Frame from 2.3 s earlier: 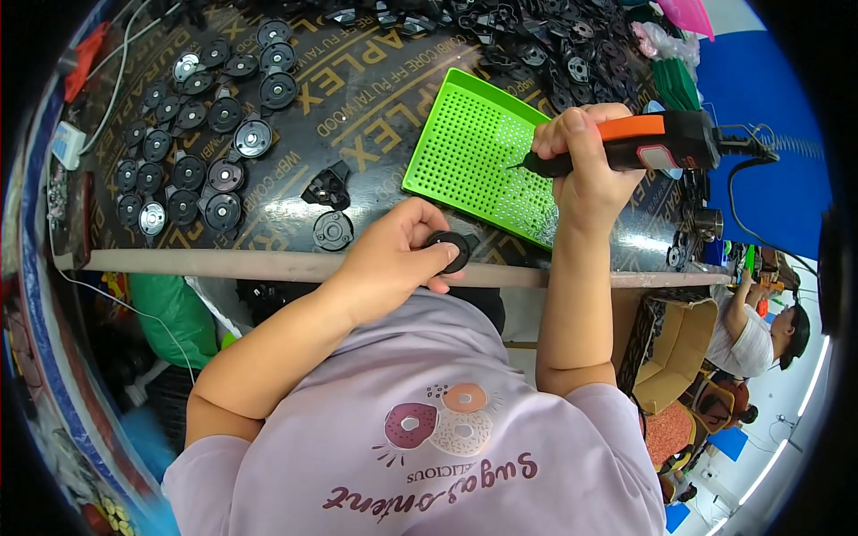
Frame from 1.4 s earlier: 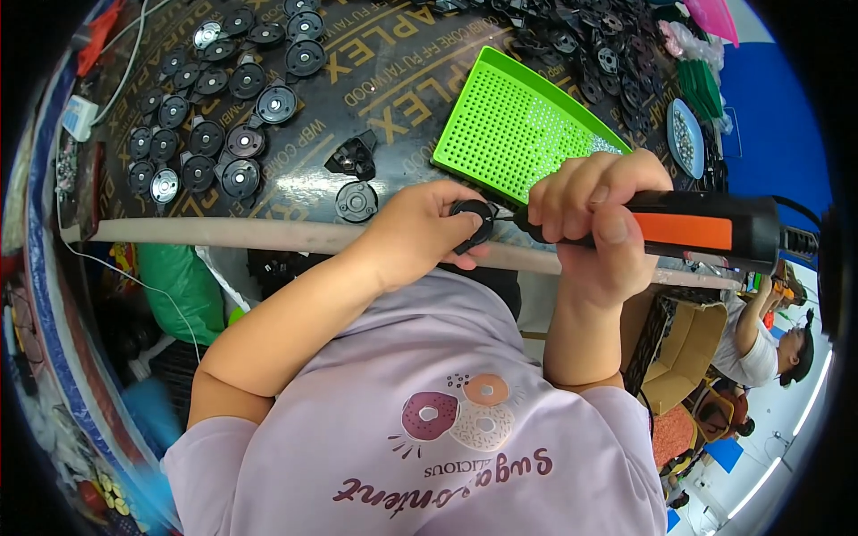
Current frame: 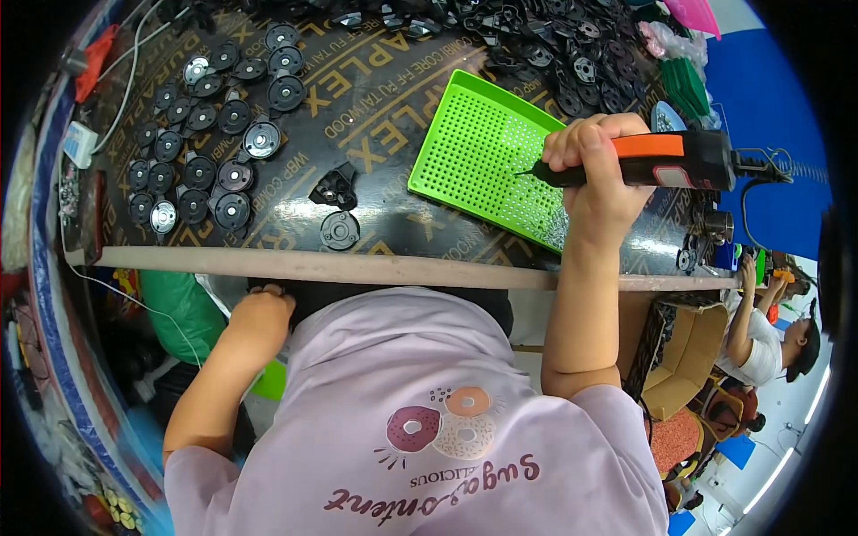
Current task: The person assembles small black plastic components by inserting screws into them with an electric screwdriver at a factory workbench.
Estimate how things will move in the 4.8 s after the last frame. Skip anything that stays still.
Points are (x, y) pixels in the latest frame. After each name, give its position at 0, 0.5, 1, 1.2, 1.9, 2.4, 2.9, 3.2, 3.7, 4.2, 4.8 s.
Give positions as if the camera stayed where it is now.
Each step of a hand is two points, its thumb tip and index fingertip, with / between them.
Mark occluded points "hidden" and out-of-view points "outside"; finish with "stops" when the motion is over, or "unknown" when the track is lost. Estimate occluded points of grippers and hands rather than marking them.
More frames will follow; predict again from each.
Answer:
black and orange electric screwdriver: (643, 159) (634, 160) (632, 153) (634, 151) (658, 175) (616, 254) (593, 277) (589, 274) (645, 164) (631, 147) (673, 201)
round black plastic component: (232, 210) (232, 210) (227, 212) (231, 208) (344, 246) (441, 243) (443, 245) (444, 244) (448, 255) (446, 247) (441, 246)
left hand: (278, 317)/(283, 312) (256, 290)/(247, 286) (227, 215)/(199, 206) (233, 211)/(203, 204) (351, 255)/(353, 217) (446, 250)/(456, 225) (448, 250)/(458, 228) (449, 248)/(459, 228) (447, 264)/(458, 241) (455, 249)/(463, 229) (447, 249)/(455, 227)
right hand: (577, 127)/(599, 132) (585, 129)/(598, 132) (564, 128)/(586, 128) (567, 127)/(589, 130) (626, 143)/(627, 143) (548, 262)/(564, 219) (461, 279)/(509, 244) (464, 283)/(506, 250) (580, 131)/(606, 135) (560, 113)/(581, 123) (658, 183)/(638, 174)

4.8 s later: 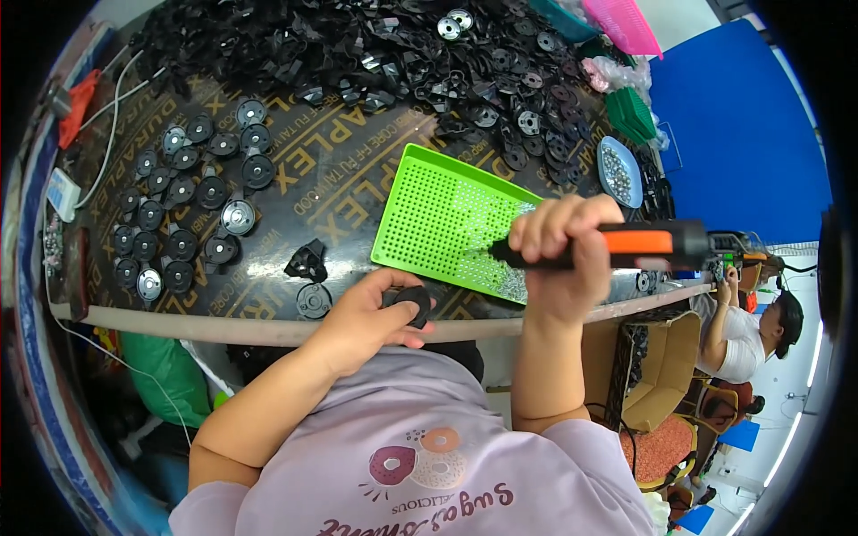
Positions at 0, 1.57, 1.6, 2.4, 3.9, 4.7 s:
black and orange electric screwdriver: (610, 247) (572, 207) (572, 207) (562, 294) (572, 196) (571, 303)
round black plastic component: (409, 306) (412, 302) (412, 302) (415, 299) (421, 321) (418, 301)
left hand: (414, 309)/(420, 287) (419, 301)/(425, 288) (419, 301)/(425, 288) (422, 300)/(429, 287) (421, 326)/(426, 301) (418, 303)/(425, 290)
right hand: (593, 235)/(577, 227) (515, 181)/(531, 186) (515, 181)/(531, 186) (521, 291)/(535, 269) (510, 176)/(533, 181) (524, 329)/(532, 278)

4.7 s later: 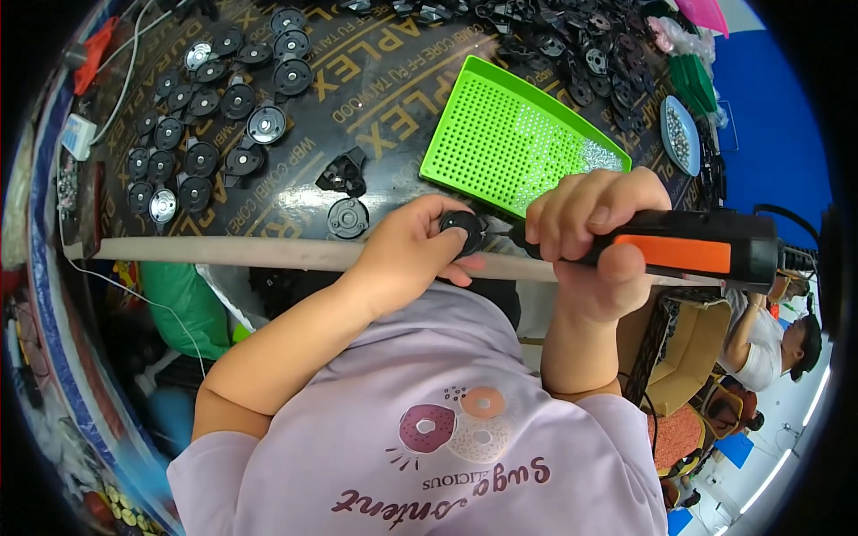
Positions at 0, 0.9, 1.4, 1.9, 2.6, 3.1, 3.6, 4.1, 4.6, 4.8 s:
black and orange electric screwdriver: (657, 245) (627, 278) (661, 131) (643, 118) (685, 213) (667, 251) (635, 247) (616, 251) (650, 230) (654, 232)
round black plastic component: (244, 161) (244, 161) (244, 161) (244, 161) (250, 182) (448, 230) stops
left hand: (461, 233)/(470, 221) (462, 239)/(472, 226) (310, 315)/(321, 303) (281, 315)/(278, 299) (257, 185)/(240, 166) (454, 238)/(460, 209) (458, 236)/(461, 212) (461, 239)/(464, 216) (455, 238)/(475, 216) (462, 242)/(476, 220)
right hand: (607, 267)/(611, 211) (545, 314)/(571, 263) (616, 91)/(619, 105) (588, 85)/(600, 94) (710, 208)/(671, 180) (653, 251)/(634, 207) (569, 241)/(581, 210) (516, 242)/(558, 218) (632, 215)/(620, 196) (666, 222)/(634, 202)

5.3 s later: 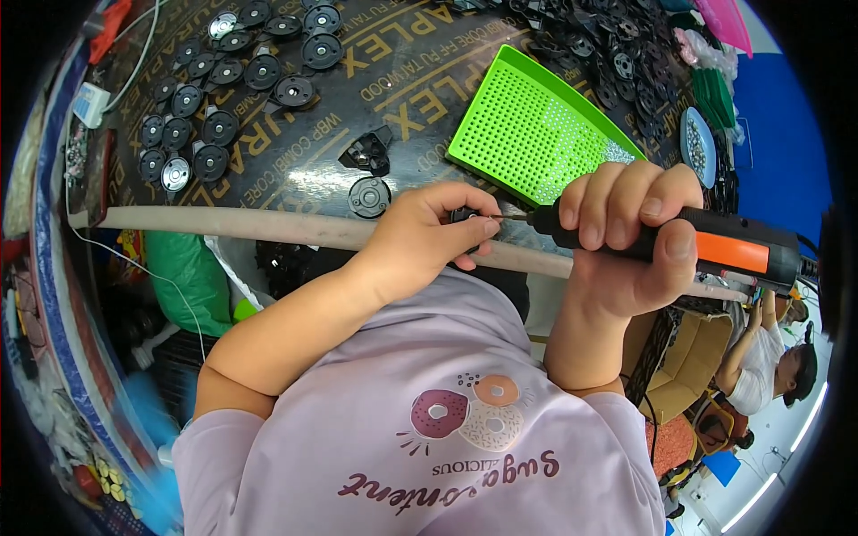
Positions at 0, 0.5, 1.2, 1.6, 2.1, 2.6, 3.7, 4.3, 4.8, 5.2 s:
black and orange electric screwdriver: (684, 241) (687, 252) (648, 291) (680, 232) (685, 242) (688, 242) (656, 273) (637, 292) (715, 248) (686, 165)
round black plastic component: (465, 222) (469, 223) (475, 221) (471, 220) (470, 229) (470, 228) (481, 221) (484, 223) (472, 221) (472, 232)
left hand: (493, 226)/(495, 215) (488, 228)/(497, 215) (486, 235)/(487, 205) (487, 231)/(497, 205) (493, 227)/(503, 217) (496, 227)/(500, 218) (490, 228)/(503, 202) (487, 229)/(497, 207) (475, 236)/(484, 209) (477, 243)/(483, 208)
right hand: (677, 234)/(661, 207) (678, 243)/(668, 214) (548, 305)/(575, 250) (675, 235)/(658, 202) (711, 253)/(670, 220) (709, 247)/(670, 215) (639, 277)/(626, 226) (511, 287)/(564, 251) (684, 208)/(678, 200) (624, 120)/(642, 132)

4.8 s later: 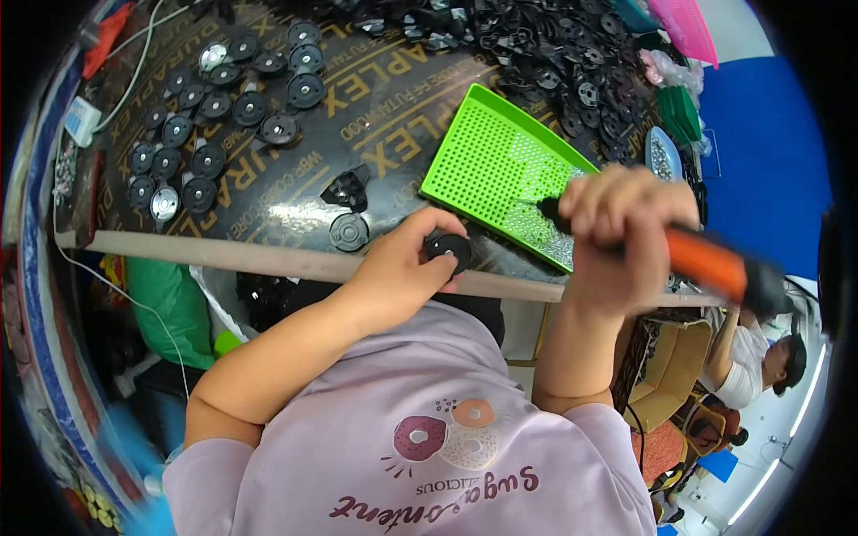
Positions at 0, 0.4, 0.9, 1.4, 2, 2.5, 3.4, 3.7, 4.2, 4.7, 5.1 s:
black and orange electric screwdriver: (670, 255) (648, 182) (641, 184) (655, 226) (618, 249) (605, 237) (643, 192) (636, 190) (642, 236) (614, 246) (604, 235)
round black plastic component: (446, 251) (450, 260) (455, 247) (461, 239) (459, 244) (459, 247) (452, 247) (452, 245) (458, 241) (456, 245) (455, 247)
left hand: (449, 264)/(457, 239) (451, 270)/(456, 238) (460, 251)/(468, 234) (467, 247)/(475, 235) (468, 246)/(476, 242) (467, 251)/(475, 247) (460, 248)/(462, 234) (457, 243)/(463, 231) (460, 239)/(474, 229) (462, 242)/(474, 238) (462, 244)/(473, 241)
right hand: (637, 222)/(633, 216) (584, 147)/(601, 157) (580, 150)/(594, 159) (660, 206)/(637, 202) (520, 239)/(552, 225) (517, 260)/(542, 224) (578, 159)/(596, 167) (568, 157)/(590, 165) (617, 223)/(620, 216) (549, 248)/(582, 224) (546, 276)/(558, 242)

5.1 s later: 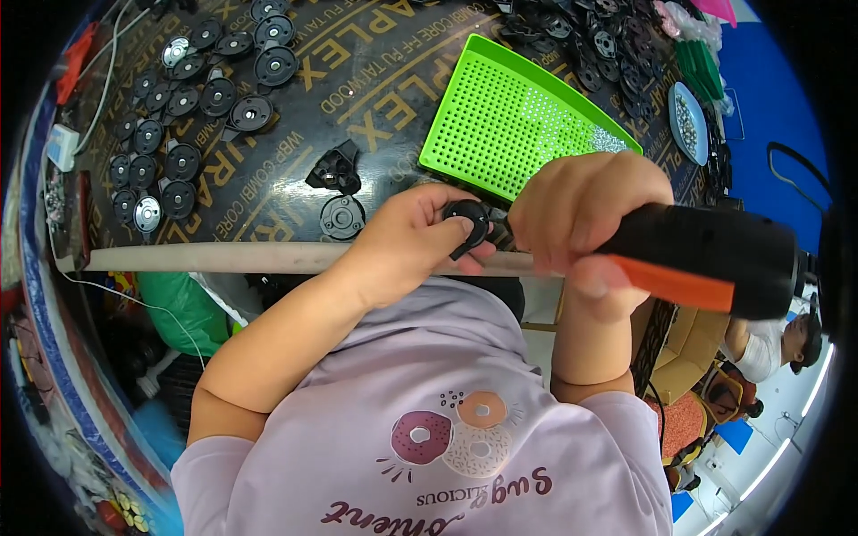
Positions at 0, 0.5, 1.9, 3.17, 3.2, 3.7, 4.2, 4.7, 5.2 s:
black and orange electric screwdriver: (664, 255) (674, 360) (730, 236) (696, 174) stops
round black plastic component with metal face: (251, 114) (251, 114) (242, 121) (426, 132) (427, 130) (459, 129) (432, 136) (408, 128) (449, 177)
left hand: (473, 222)/(486, 217) (473, 227)/(485, 210) (255, 118)/(232, 115) (423, 120)/(425, 99) (425, 120)/(424, 98) (459, 117)/(459, 101) (437, 126)/(446, 97) (390, 141)/(421, 90) (411, 162)/(451, 130)
right hand: (576, 288)/(591, 237) (626, 386)/(634, 302) (703, 207)/(694, 194) (663, 196)/(674, 185) (664, 194)/(673, 183) (658, 174)/(669, 162) (448, 195)/(473, 124) (406, 161)/(427, 109) (441, 197)/(470, 167)

